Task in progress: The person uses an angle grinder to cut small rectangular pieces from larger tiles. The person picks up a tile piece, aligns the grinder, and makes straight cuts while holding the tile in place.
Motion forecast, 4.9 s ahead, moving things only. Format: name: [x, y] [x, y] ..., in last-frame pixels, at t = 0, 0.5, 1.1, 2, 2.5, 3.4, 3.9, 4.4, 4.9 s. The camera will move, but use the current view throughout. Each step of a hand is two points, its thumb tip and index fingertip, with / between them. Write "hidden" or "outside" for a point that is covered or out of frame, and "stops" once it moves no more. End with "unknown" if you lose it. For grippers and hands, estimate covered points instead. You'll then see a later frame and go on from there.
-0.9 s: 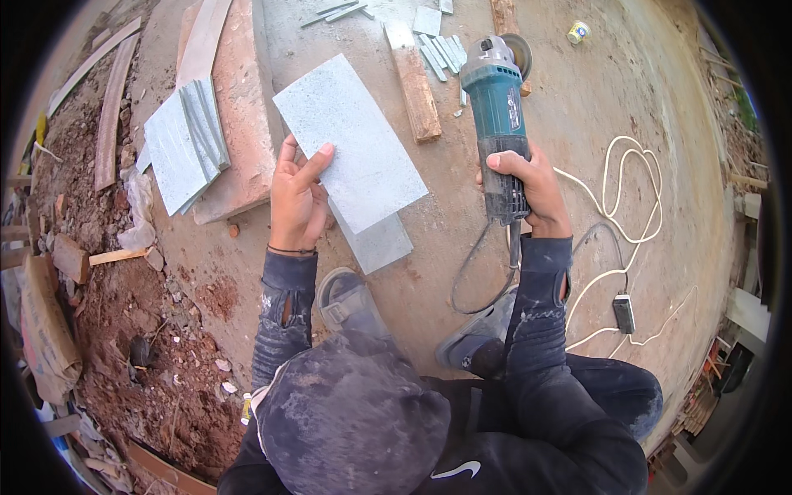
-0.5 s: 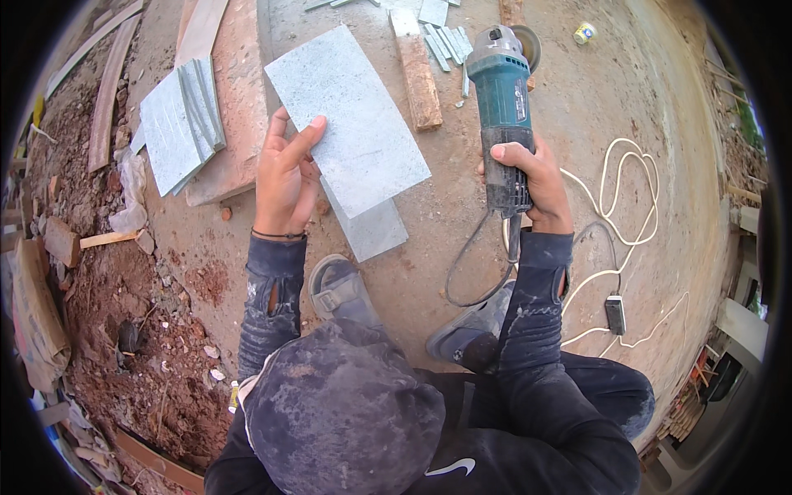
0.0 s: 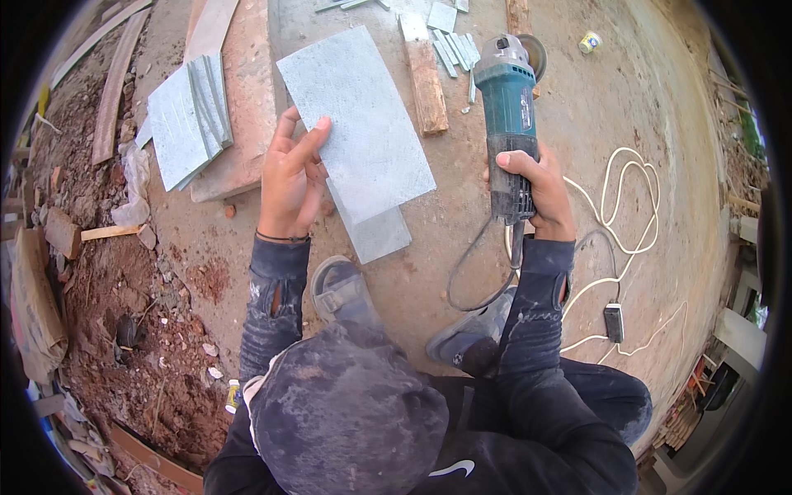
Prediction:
light blue-grey rectangular stone tile: [358, 124] [356, 123] [360, 129] [284, 175] [276, 178] [271, 169] [281, 169] stops
left hand: [325, 124]/[319, 102] [329, 137]/[326, 110] [326, 141]/[330, 114] [245, 172]/[343, 145] [250, 170]/[347, 141] [253, 152]/[323, 117] [274, 164]/[315, 118] [271, 161]/[323, 119] [275, 156]/[319, 119]

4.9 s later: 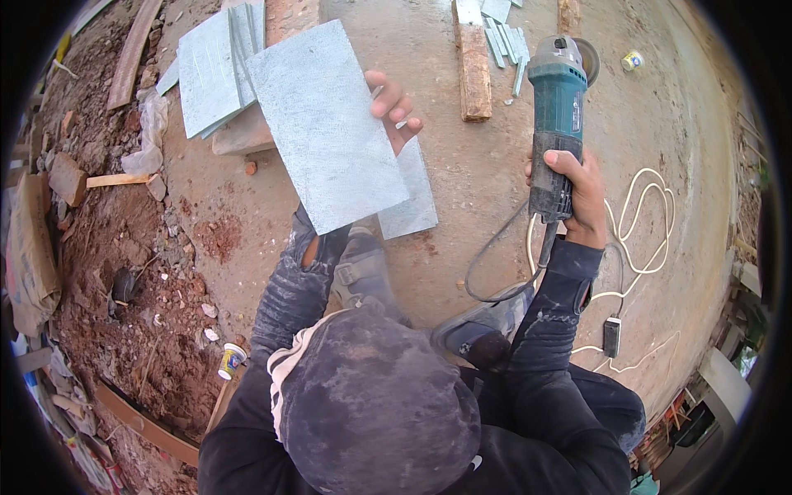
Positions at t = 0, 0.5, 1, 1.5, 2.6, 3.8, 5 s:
light blue-grey rectangular stone tile: [328, 126] [324, 132] [318, 130] [316, 121] [339, 135] [314, 134] [381, 127]
left hand: [321, 112]/[376, 80] [309, 111]/[346, 74] [308, 103]/[338, 71] [321, 107]/[351, 70] [325, 106]/[417, 118] [300, 101]/[323, 104] [336, 99]/[351, 95]

